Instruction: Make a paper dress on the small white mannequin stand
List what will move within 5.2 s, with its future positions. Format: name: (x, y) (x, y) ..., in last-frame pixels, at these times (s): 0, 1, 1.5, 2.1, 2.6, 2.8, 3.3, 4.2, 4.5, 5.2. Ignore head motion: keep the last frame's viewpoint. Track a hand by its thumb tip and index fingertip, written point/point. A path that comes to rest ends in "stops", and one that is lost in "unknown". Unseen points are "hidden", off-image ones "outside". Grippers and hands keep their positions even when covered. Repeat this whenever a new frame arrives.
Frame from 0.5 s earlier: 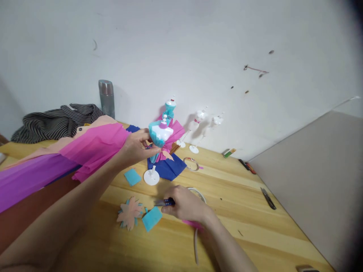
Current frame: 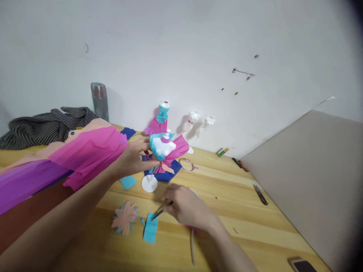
small white mannequin in teal, pink and navy paper dress: (161, 160) (163, 162) (160, 160) (160, 159) (155, 158) (151, 161) (147, 188) (145, 190) stops
white tape roll: (190, 203) (190, 203) (190, 203) (190, 203) (190, 203) (190, 203) (190, 203) (190, 203) (190, 202) (180, 188)
left hand: (158, 160)/(155, 159) (163, 166)/(163, 161) (164, 165)/(164, 159) (162, 161)/(161, 157) (158, 151)/(153, 153) (153, 146)/(146, 155) (151, 172)/(148, 177) (140, 175)/(130, 186) (146, 168)/(139, 178) (164, 174)/(170, 174)

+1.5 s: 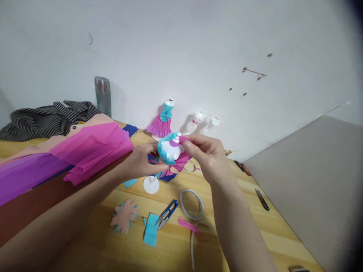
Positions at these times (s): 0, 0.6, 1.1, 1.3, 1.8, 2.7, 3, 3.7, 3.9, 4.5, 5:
small white mannequin in teal, pink and navy paper dress: (164, 160) (164, 158) (159, 157) (154, 161) (148, 187) (146, 189) stops
white tape roll: (192, 204) (192, 204) (192, 204) (192, 204) (192, 204) (192, 204) (191, 204) (182, 188) (182, 186) (189, 179) (185, 172)
left hand: (167, 165)/(167, 159) (166, 160)/(164, 157) (162, 150)/(156, 152) (157, 145)/(148, 154) (153, 171)/(149, 176) (142, 174)/(131, 185) (148, 167)/(141, 177) (167, 174)/(173, 174) (165, 175)/(170, 179) (174, 174)/(170, 182) (170, 170)/(171, 172)
right hand: (181, 141)/(176, 144) (191, 149)/(184, 134) (176, 177)/(174, 174) (170, 177)/(168, 187) (147, 213)/(157, 222) (153, 211)/(165, 220) (190, 193)/(191, 198) (191, 197)/(188, 199) (199, 196)/(193, 197) (206, 189)/(203, 190) (197, 180)/(189, 173)

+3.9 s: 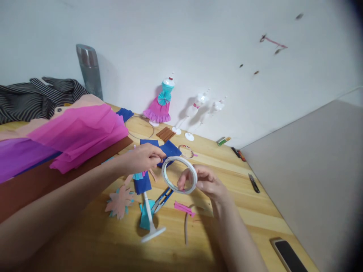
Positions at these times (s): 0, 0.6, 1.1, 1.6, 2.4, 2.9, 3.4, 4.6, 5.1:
white tape roll: (179, 175) (188, 167) (184, 159) (180, 159) (184, 158) (187, 162) (180, 162) (180, 163) (174, 171)
left hand: (161, 163)/(167, 166) (171, 161)/(167, 170) (167, 157)/(167, 160) (176, 173)/(171, 183) (176, 165)/(166, 177) (171, 182)/(182, 160) (170, 159)/(174, 163) (177, 177)/(178, 181) (176, 173)/(178, 174)
right hand: (197, 184)/(191, 184) (206, 177)/(201, 177) (196, 168)/(187, 161) (188, 166)/(182, 161) (193, 158)/(189, 155) (202, 158)/(199, 159) (182, 170)/(181, 174) (179, 169)/(179, 170) (178, 169)/(173, 171)

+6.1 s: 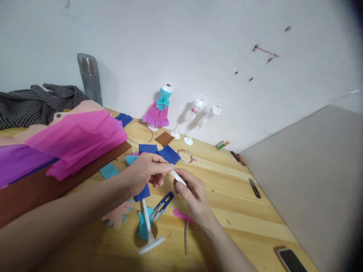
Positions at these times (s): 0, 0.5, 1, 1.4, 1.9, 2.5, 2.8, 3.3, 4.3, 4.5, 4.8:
blue-handled thread snips: (162, 206) (162, 206) (162, 206) (162, 206) (162, 206) (162, 206) (162, 206) (162, 206) (161, 211) (166, 208) (183, 173)
white tape roll: (179, 178) (178, 178) (178, 179) (179, 177) (161, 136) (170, 162) (169, 153) (172, 163) (166, 148) (166, 148) (166, 145)
left hand: (176, 166)/(168, 173) (160, 154)/(165, 153) (167, 168)/(163, 176) (173, 172)/(168, 177) (158, 135)/(151, 140) (164, 154)/(158, 163) (158, 140)/(152, 147) (166, 155)/(158, 162) (156, 137)/(152, 147) (154, 136)/(151, 145) (154, 136)/(150, 142)
right hand: (176, 182)/(167, 173) (176, 182)/(167, 173) (176, 183)/(167, 177) (194, 176)/(181, 170) (170, 205)/(164, 205) (187, 164)/(183, 167) (180, 166)/(179, 168) (192, 168)/(190, 171) (171, 215)/(162, 210) (172, 206)/(170, 208) (177, 176)/(185, 180)

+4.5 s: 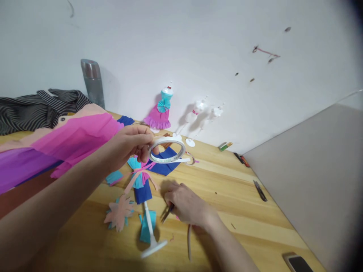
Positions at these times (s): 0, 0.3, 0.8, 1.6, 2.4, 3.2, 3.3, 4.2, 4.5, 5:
blue-handled thread snips: (168, 211) (185, 174) (197, 166) (182, 167) (184, 185) (191, 193) (182, 196) (188, 177) (181, 178) (184, 176)
white tape roll: (167, 150) (167, 147) (169, 149) (167, 145) (179, 165) (179, 168) (179, 166) (175, 162) (174, 159) (176, 162)
short white tape strip: hidden hidden hidden hidden (172, 189) (185, 221) stops
left hand: (155, 138)/(152, 147) (155, 138)/(151, 144) (159, 141)/(155, 147) (157, 140)/(154, 147) (170, 159)/(166, 166) (172, 164)/(168, 169) (170, 162)/(167, 167) (169, 165)/(168, 170) (167, 162)/(166, 168) (167, 164)/(168, 170)
right hand: (175, 208)/(172, 210) (179, 178)/(187, 182) (187, 165)/(186, 166) (184, 170)/(183, 163) (179, 184)/(179, 185) (189, 193)/(195, 203) (182, 200)/(183, 204) (184, 181)/(185, 188) (176, 184)/(180, 188) (180, 181)/(182, 185)

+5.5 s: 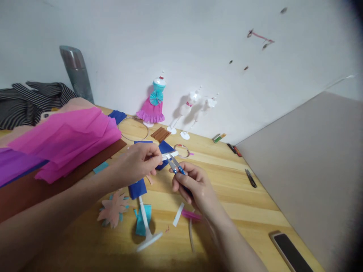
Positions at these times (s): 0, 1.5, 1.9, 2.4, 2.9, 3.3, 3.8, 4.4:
blue-handled thread snips: (178, 168) (176, 172) (173, 174) (170, 177) (185, 175) (176, 181) (157, 257) (157, 257)
white tape roll: (169, 156) (171, 158) (171, 159) (172, 156) (174, 180) (169, 191) stops
tiny white tape piece: hidden hidden hidden hidden hidden (163, 168) (151, 157) (141, 160)
left hand: (161, 159)/(160, 166) (162, 162)/(160, 169) (161, 162)/(160, 172) (163, 163)/(161, 169) (160, 178)/(157, 186) (159, 167)/(157, 174) (148, 158)/(142, 167) (137, 161)/(135, 166)
right hand: (175, 173)/(175, 175) (180, 166)/(171, 180) (176, 169)/(166, 178) (177, 173)/(168, 183) (185, 180)/(183, 186) (177, 187)/(172, 192) (172, 220)/(185, 228) (138, 164)/(138, 160)

